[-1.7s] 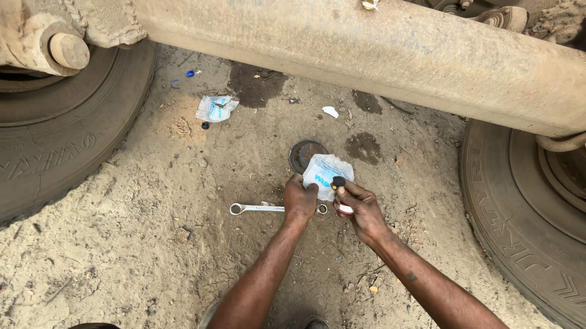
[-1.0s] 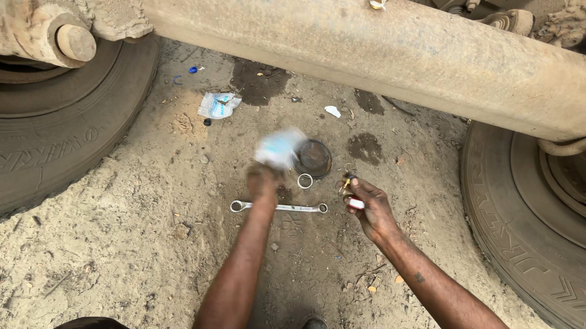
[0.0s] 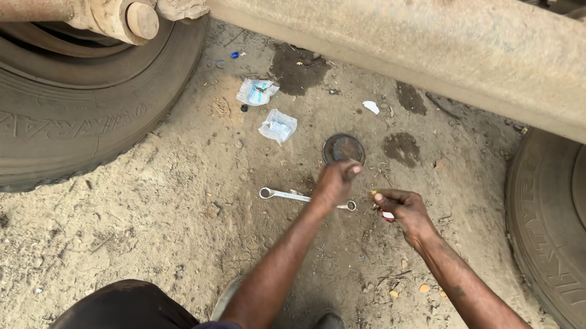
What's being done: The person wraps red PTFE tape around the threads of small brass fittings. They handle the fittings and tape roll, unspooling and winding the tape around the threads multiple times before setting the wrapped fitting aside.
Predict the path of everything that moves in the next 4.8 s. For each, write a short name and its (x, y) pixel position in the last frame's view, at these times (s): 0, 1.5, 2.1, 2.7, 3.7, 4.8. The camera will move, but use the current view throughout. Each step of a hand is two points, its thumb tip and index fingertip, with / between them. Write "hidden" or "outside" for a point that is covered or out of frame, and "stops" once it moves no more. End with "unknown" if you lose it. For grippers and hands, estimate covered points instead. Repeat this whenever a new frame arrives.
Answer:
red PTFE tape roll: (388, 216) (392, 202) (369, 165) (372, 170) (376, 167) (365, 167)
small brass fitting: (375, 196) (386, 179) (389, 183) (404, 193) (402, 201) (406, 197)
left hand: (360, 173)/(362, 167) (386, 208)/(390, 194) (361, 169)/(365, 158) (365, 170)/(371, 161) (369, 165)/(373, 166) (369, 167)/(367, 155)
right hand: (376, 198)/(374, 193) (394, 182)/(385, 181) (395, 183)/(385, 179) (386, 180)/(387, 166) (385, 185)/(390, 174) (398, 181)/(400, 179)

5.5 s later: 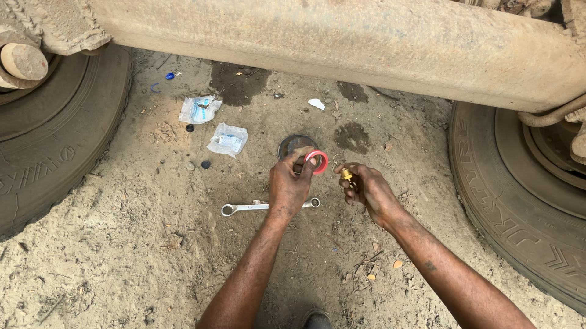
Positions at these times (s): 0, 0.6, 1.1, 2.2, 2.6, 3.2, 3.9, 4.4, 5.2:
red PTFE tape roll: (316, 162) (330, 165) (340, 157) (350, 170) (351, 166) (351, 164) (363, 149) (355, 157) (354, 162)
small brass fitting: (347, 175) (337, 183) (337, 176) (333, 166) (337, 168) (341, 168) (342, 162) (341, 163) (336, 163)
left hand: (313, 162)/(311, 150) (331, 177)/(327, 165) (343, 187)/(333, 170) (325, 163)/(327, 158) (329, 162)/(336, 158) (335, 166)/(342, 159) (338, 162)/(342, 155) (341, 162)/(342, 157) (327, 155)/(336, 156)
right hand: (352, 168)/(339, 175) (342, 168)/(330, 174) (348, 164)/(339, 162) (356, 169)/(347, 161) (352, 171)/(346, 159) (358, 161)/(349, 160) (377, 140)/(358, 147) (365, 154)/(352, 143) (355, 162)/(347, 158)

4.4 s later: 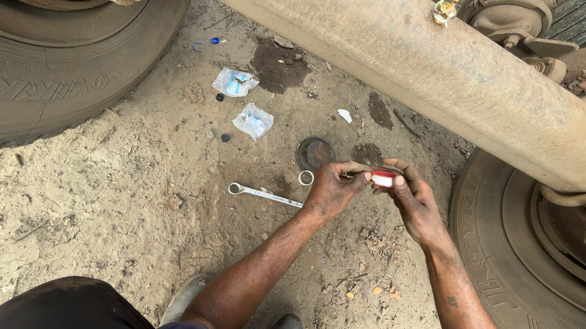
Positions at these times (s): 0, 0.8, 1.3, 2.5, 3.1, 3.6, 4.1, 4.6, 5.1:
red PTFE tape roll: (384, 178) (383, 182) (378, 185) (387, 176) (392, 170) (390, 164) (377, 167) (365, 183) (393, 167)
small brass fitting: (368, 179) (361, 178) (359, 178) (365, 177) (378, 189) (381, 190) (379, 179) (367, 159) (372, 184)
left hand: (370, 178)/(369, 174) (356, 167)/(363, 171) (354, 170)/(367, 171) (370, 185)/(368, 171) (377, 197)/(377, 184) (375, 198)/(377, 184) (373, 187)/(375, 173) (363, 167)/(362, 153) (374, 192)/(376, 181)
right hand: (397, 178)/(384, 164) (384, 183)/(376, 177) (373, 193)/(370, 182) (394, 179)/(392, 163) (398, 171)/(402, 169) (399, 175)/(383, 169) (373, 189)/(370, 179) (364, 198)/(359, 202) (397, 182)/(383, 186)

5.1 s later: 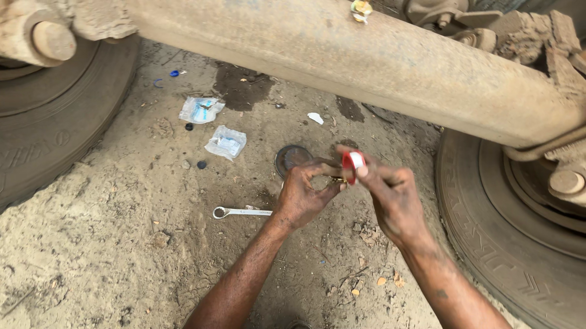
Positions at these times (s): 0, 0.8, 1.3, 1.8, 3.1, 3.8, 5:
red PTFE tape roll: (353, 162) (351, 161) (345, 177) (332, 182) (350, 162) (330, 181) (349, 160)
small brass fitting: (342, 181) (357, 185) (342, 164) (328, 155) (350, 176) (327, 154) (347, 175)
left hand: (345, 188)/(346, 177) (356, 196)/(356, 183) (342, 176)/(339, 161) (328, 165)/(323, 152) (348, 186)/(348, 172) (326, 162)/(323, 151) (345, 185)/(344, 172)
right hand: (360, 175)/(349, 181) (348, 185)/(342, 171) (342, 191)/(337, 186) (333, 204)/(325, 197) (346, 185)/(342, 176) (330, 200)/(322, 198) (344, 186)/(336, 170)

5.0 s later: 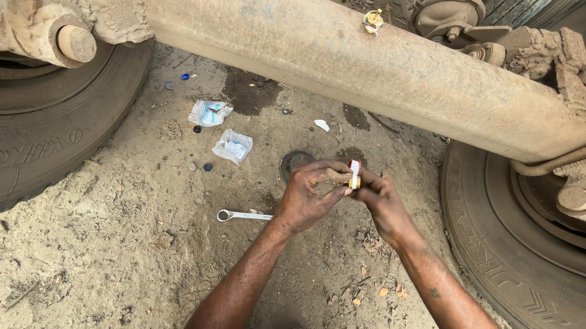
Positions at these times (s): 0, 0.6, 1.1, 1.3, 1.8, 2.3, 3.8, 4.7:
red PTFE tape roll: (355, 168) (339, 192) (368, 157) (370, 153) (362, 164) (359, 170) (372, 147) (371, 152)
small brass fitting: (353, 183) (335, 163) (352, 187) (354, 193) (360, 199) (354, 185) (356, 200) (367, 203)
left hand: (351, 192)/(351, 179) (333, 174)/(333, 162) (345, 195)/(350, 184) (349, 202)/(353, 189) (353, 208)/(359, 195) (350, 195)/(352, 180) (349, 208)/(355, 198) (363, 214)/(364, 199)
right hand: (349, 194)/(342, 177) (338, 211)/(330, 207) (363, 172)/(351, 170) (371, 163)/(359, 158) (371, 160)/(354, 158) (354, 185)/(347, 180) (371, 165)/(358, 166) (378, 154)/(363, 147)

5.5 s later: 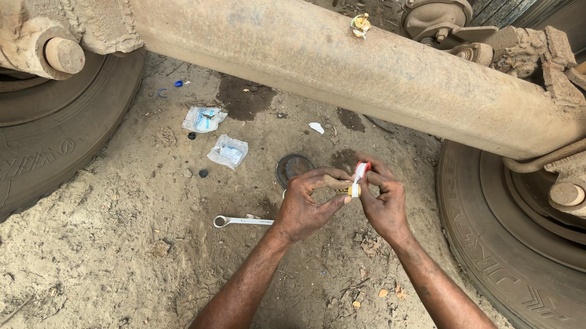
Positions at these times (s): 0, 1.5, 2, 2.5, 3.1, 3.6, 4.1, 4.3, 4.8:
red PTFE tape roll: (362, 171) (355, 164) (352, 180) (332, 196) (340, 185) (358, 175) (352, 178) (352, 177) (347, 179)
small brass fitting: (353, 190) (352, 198) (344, 183) (330, 167) (332, 190) (342, 195) (338, 180) (333, 173) (338, 182)
left hand: (352, 202)/(351, 187) (348, 208)/(350, 195) (343, 194)/(344, 179) (330, 176)/(327, 163) (337, 200)/(342, 190) (335, 201)/(338, 190) (328, 188)/(329, 176) (326, 181)/(326, 171) (338, 190)/(335, 180)
right hand: (355, 181)/(348, 176) (370, 163)/(346, 161) (345, 195)/(338, 188) (328, 215)/(325, 202) (343, 198)/(338, 193) (371, 178)/(352, 197) (362, 180)/(349, 184) (354, 190)/(341, 187) (339, 197)/(332, 194)

